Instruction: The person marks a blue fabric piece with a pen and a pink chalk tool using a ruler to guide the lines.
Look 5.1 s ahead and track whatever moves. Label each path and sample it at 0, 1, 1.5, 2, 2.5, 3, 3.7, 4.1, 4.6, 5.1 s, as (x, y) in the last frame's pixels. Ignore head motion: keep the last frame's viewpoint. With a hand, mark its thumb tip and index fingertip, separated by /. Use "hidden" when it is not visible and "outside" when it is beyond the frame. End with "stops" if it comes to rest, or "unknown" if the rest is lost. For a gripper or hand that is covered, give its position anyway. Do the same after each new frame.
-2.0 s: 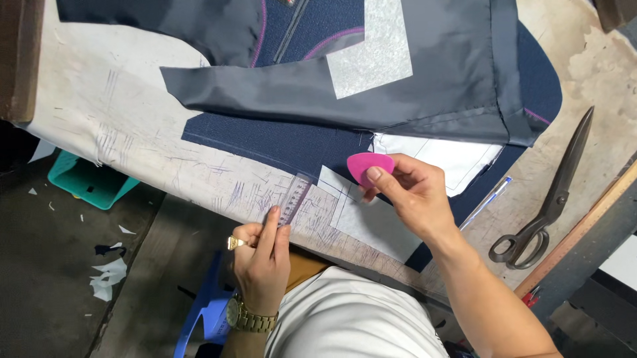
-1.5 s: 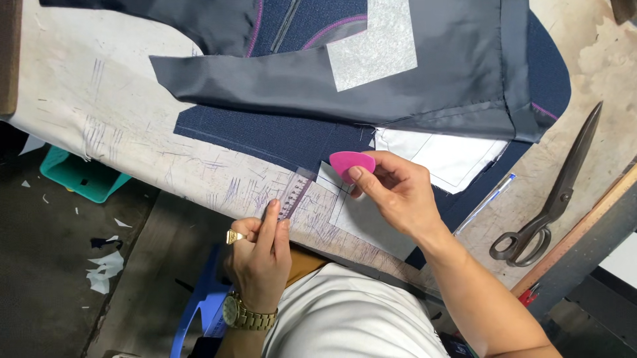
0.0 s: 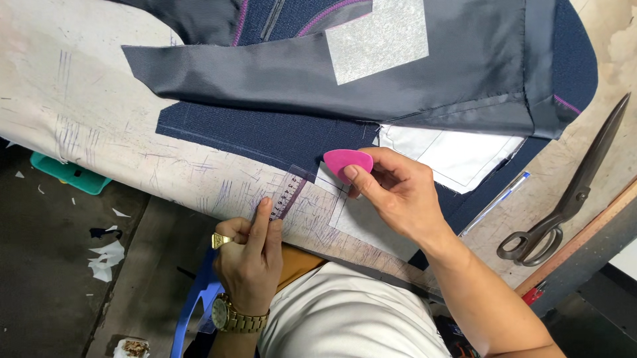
pink tailor's chalk: (347, 162) (317, 168) (309, 168) (350, 156) (336, 152) (329, 149) (327, 150) (291, 158) (299, 161) (318, 150)
long clear plastic ruler: (285, 197) (285, 198) (285, 196) (272, 189) (276, 186) (276, 186) (274, 190) (274, 190) (274, 188) (258, 182)
left hand: (277, 221)/(266, 202) (274, 220)/(266, 202) (276, 221)/(267, 200) (269, 217)/(253, 199) (271, 209)/(257, 190) (270, 211)/(257, 190) (267, 209)/(256, 192) (268, 211)/(257, 193) (267, 211)/(257, 191) (255, 205)/(238, 187)
right hand: (348, 170)/(344, 162) (322, 178)/(321, 169) (313, 182)/(311, 168) (354, 166)/(353, 155) (338, 159)/(334, 152) (332, 157)/(328, 152) (330, 159)/(326, 154) (296, 169)/(294, 160) (306, 173)/(309, 168) (321, 158)/(315, 151)

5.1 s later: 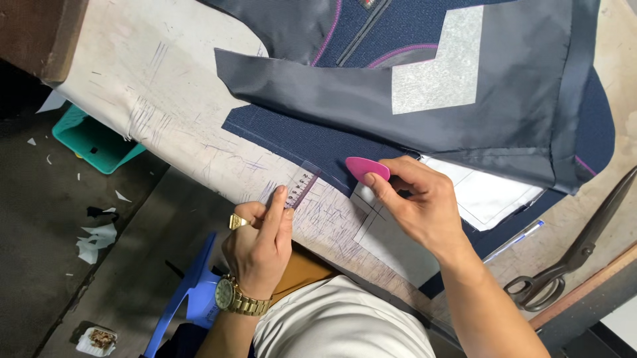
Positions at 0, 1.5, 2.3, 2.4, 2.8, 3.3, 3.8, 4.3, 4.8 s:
pink tailor's chalk: (366, 169) (327, 160) (360, 168) (358, 168) (354, 163) (349, 158) (334, 153) (304, 147) (346, 147)
long clear plastic ruler: (298, 189) (299, 188) (284, 182) (285, 179) (285, 179) (286, 180) (286, 180) (286, 178) (267, 169)
left hand: (290, 210)/(281, 190) (288, 210)/(281, 189) (273, 202)/(266, 183) (276, 203)/(266, 183) (276, 202)/(268, 182) (274, 202)/(268, 181) (275, 203)/(268, 182) (275, 202)/(269, 180) (257, 192)/(245, 171)
right hand: (369, 177)/(363, 169) (332, 171)/(327, 161) (362, 176)/(357, 169) (359, 175)/(354, 169) (356, 171)/(349, 161) (350, 167)/(344, 156) (337, 162)/(334, 157) (310, 159)/(309, 152) (348, 155)/(343, 147)

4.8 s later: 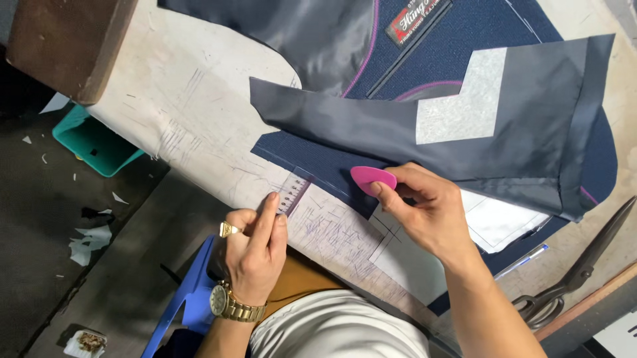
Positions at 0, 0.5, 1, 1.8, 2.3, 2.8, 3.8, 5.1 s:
pink tailor's chalk: (371, 178) (365, 174) (366, 174) (313, 165) (354, 175) (346, 171) (316, 159) (326, 154)
long clear plastic ruler: (291, 194) (292, 194) (292, 193) (293, 193) (275, 187) (276, 185) (275, 184) (256, 176)
left hand: (279, 215)/(270, 196) (281, 215)/(274, 196) (279, 215)/(273, 197) (280, 216)/(275, 195) (264, 209)/(255, 191) (265, 208)/(256, 188) (263, 206)/(256, 187) (246, 199)/(234, 178)
right hand: (373, 187)/(368, 177) (366, 183)/(361, 172) (368, 182)/(361, 174) (318, 175)/(313, 168) (355, 183)/(352, 179) (347, 180)/(343, 173) (318, 170)/(317, 163) (326, 162)/(323, 156)

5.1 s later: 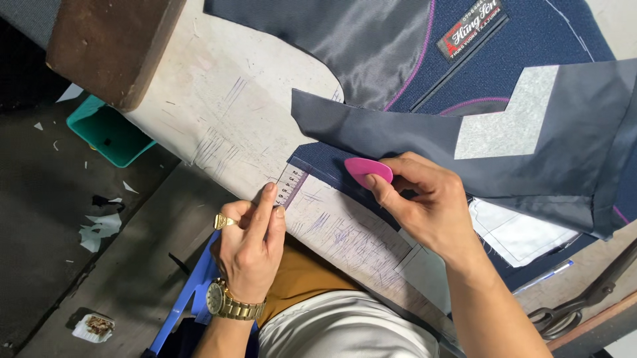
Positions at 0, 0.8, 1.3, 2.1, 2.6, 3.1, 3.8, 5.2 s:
pink tailor's chalk: (367, 170) (353, 166) (309, 154) (350, 168) (349, 169) (344, 167) (312, 154) (469, 314)
long clear plastic ruler: (289, 185) (289, 184) (290, 183) (273, 178) (273, 179) (274, 178) (274, 178) (244, 343)
left hand: (277, 208)/(269, 187) (277, 207)/(268, 187) (278, 209)/(270, 187) (263, 201)/(254, 179) (260, 201)/(253, 180) (261, 199)/(254, 179) (261, 199)/(255, 178) outside
right hand: (368, 179)/(363, 170) (353, 175)/(348, 167) (315, 165)/(309, 152) (354, 178)/(347, 167) (353, 179)/(346, 169) (348, 178)/(341, 167) (317, 166)/(312, 156) (469, 321)/(464, 315)

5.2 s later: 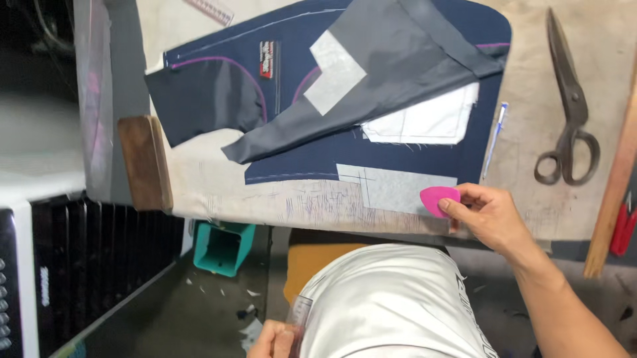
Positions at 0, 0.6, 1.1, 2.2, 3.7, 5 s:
pink tailor's chalk: (439, 200) (422, 248) (420, 239) (298, 318) (479, 206) outside
long clear plastic ruler: (300, 316) (168, 233) (164, 192) (225, 129) (264, 182) hidden
left hand: (284, 334)/(296, 341) (177, 250)/(179, 244) (173, 208)/(172, 199) (216, 134)/(222, 128) (253, 200)/(254, 190) unknown
right hand: (440, 204)/(439, 204) (415, 252)/(416, 249) (411, 246)/(411, 233) (294, 319)/(293, 312) (481, 207)/(474, 206) outside

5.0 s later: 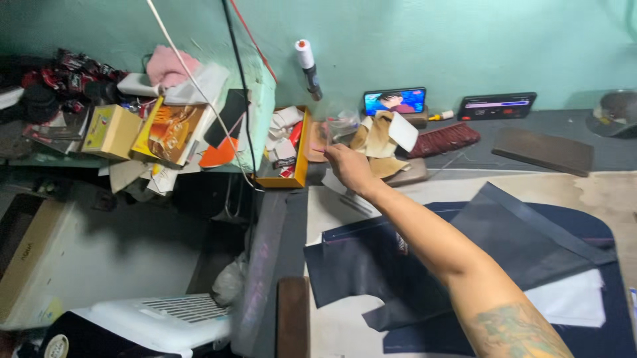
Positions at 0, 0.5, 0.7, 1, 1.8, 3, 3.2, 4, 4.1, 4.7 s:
blue and clear ballpoint pen: outside outside outside outside (624, 338) outside outside outside outside outside
right hand: (329, 157)/(326, 152) (346, 189)/(344, 180) (496, 252)/(496, 249) outside (595, 345)/(596, 350) outside outside outside outside outside

